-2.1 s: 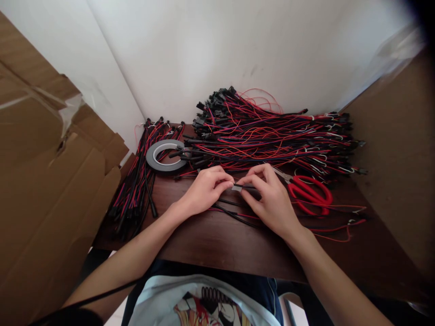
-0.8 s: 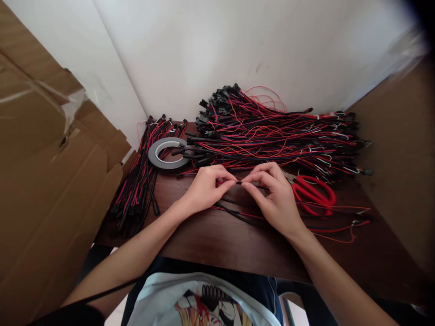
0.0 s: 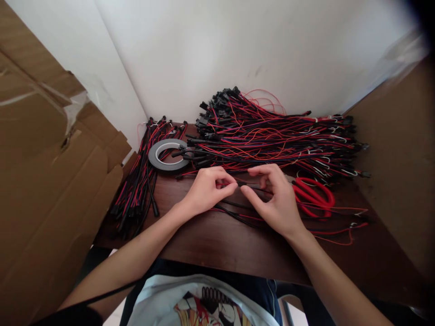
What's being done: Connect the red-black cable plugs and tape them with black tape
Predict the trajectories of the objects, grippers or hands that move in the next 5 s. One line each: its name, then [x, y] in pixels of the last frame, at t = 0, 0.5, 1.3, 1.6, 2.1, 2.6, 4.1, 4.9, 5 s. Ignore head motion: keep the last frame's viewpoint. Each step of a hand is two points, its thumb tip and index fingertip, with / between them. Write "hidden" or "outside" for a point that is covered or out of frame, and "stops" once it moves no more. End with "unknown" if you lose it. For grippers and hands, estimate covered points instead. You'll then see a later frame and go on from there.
right hand: [245, 185]/[247, 173] [246, 183]/[243, 182] [244, 185]/[240, 185] [243, 185]/[241, 187] [241, 185]/[241, 185] [240, 186]/[237, 188] stops

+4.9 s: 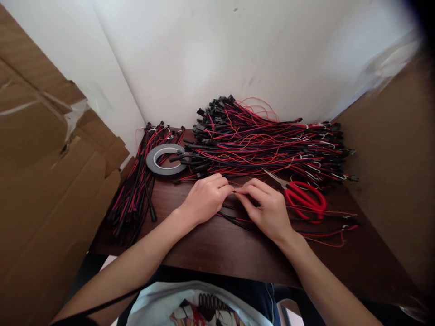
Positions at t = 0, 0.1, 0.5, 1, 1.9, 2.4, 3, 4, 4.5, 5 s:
red-black cable harness: [254, 201] [255, 200] [258, 192] [263, 194] [262, 193] [259, 197] [259, 197] [259, 198] [260, 203] [259, 211]
short strip of black tape: [234, 191] [234, 190] [239, 184] [242, 185] [240, 183] [240, 187] [240, 186] [236, 185] [234, 194] [230, 201]
left hand: [231, 189]/[231, 193] [233, 191]/[231, 191] [221, 182]/[224, 178] [223, 178]/[221, 183] [220, 176]/[219, 173] [220, 180]/[221, 176] [222, 175]/[219, 176] [213, 166]/[217, 169] [228, 195]/[232, 195] [197, 202]/[202, 190]
right hand: [239, 192]/[234, 196] [239, 192]/[234, 193] [245, 187]/[242, 187] [249, 186]/[247, 189] [245, 190]/[240, 185] [246, 191]/[239, 190] [247, 191]/[237, 187] [243, 192]/[236, 193] [247, 200]/[241, 200] [246, 206]/[237, 204]

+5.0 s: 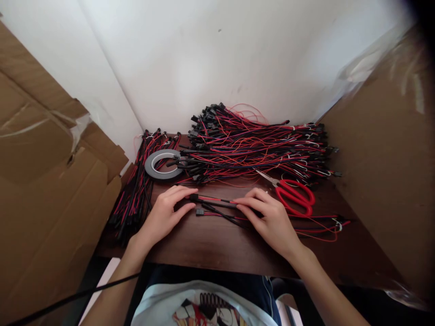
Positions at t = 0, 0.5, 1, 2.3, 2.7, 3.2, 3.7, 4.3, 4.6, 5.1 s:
red-black cable harness: [251, 209] [256, 211] [260, 216] [258, 218] [257, 221] [258, 221] [258, 221] [254, 220] [252, 217] [247, 207]
short strip of black tape: [225, 201] [231, 206] [236, 211] [234, 213] [232, 216] [233, 216] [232, 215] hidden hidden hidden
left hand: [194, 204]/[199, 192] [199, 208]/[200, 204] [204, 214]/[207, 209] [198, 212]/[203, 207] [197, 212]/[203, 208] [199, 214]/[204, 203] [227, 211]/[230, 214] [235, 214]/[232, 217] [228, 214]/[232, 216] [225, 200]/[227, 204]
right hand: [240, 205]/[232, 204] [246, 207]/[240, 208] [249, 214]/[244, 216] [248, 216]/[246, 219] [247, 218]/[243, 221] [246, 217]/[242, 220] [245, 217]/[242, 220] [244, 216]/[243, 219] [244, 213]/[245, 219] [233, 198]/[236, 202]

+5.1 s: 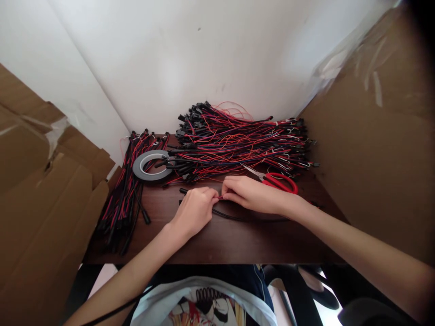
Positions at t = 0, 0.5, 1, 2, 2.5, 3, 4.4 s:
red-black cable harness: [237, 203] [236, 202] [241, 204] [246, 211] stops
left hand: [215, 198]/[217, 202] [215, 199]/[218, 203] [216, 199]/[218, 204] [212, 205]/[214, 211] stops
right hand: [223, 195]/[226, 199] [242, 196]/[245, 202] [256, 202]/[258, 208] [258, 214]/[260, 224] [256, 211]/[262, 220] [258, 212]/[256, 216] [254, 208]/[254, 209]

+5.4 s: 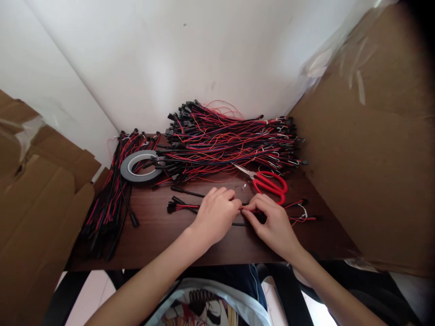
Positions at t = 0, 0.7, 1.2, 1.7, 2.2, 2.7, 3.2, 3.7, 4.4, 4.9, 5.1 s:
red-black cable harness: [241, 210] [241, 211] [243, 208] [244, 205] stops
short strip of black tape: hidden hidden hidden hidden [315, 256] [335, 259] [249, 181] [258, 180] [265, 178] [247, 192] [247, 193]
left hand: [239, 209]/[237, 210] [241, 209]/[237, 211] [243, 204]/[240, 207] [242, 196]/[244, 200] [240, 194]/[244, 198] [237, 196]/[242, 200] [239, 196]/[242, 200] [239, 197]/[244, 197] [241, 198]/[246, 200] [240, 195]/[243, 199] [241, 195]/[242, 198]
right hand: [244, 208]/[245, 216] [245, 209]/[246, 215] [247, 202]/[247, 209] [346, 267]/[341, 256] [317, 263]/[315, 264] [332, 256]/[339, 259] [244, 196]/[250, 186] [247, 195]/[259, 187] [250, 194]/[266, 187] [249, 194]/[250, 196] [249, 194]/[249, 197]

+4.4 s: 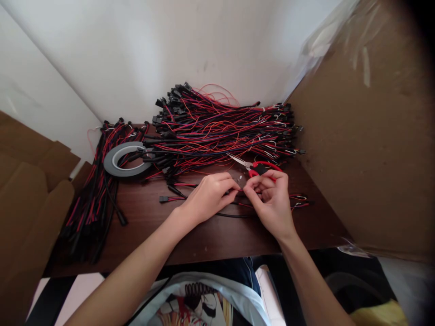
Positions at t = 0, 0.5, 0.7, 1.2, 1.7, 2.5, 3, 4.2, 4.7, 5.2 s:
short strip of black tape: [261, 169] [242, 185] [241, 185] [241, 184] [241, 185] [241, 185] [240, 185] [238, 186] stops
right hand: [245, 186]/[261, 178] [244, 187]/[245, 189] [243, 187]/[244, 190] [242, 186]/[244, 189] [244, 185]/[245, 191] [243, 186]/[246, 192] [242, 187]/[245, 193] [241, 188]/[238, 186] [238, 191]/[239, 189] [240, 190]/[240, 192]

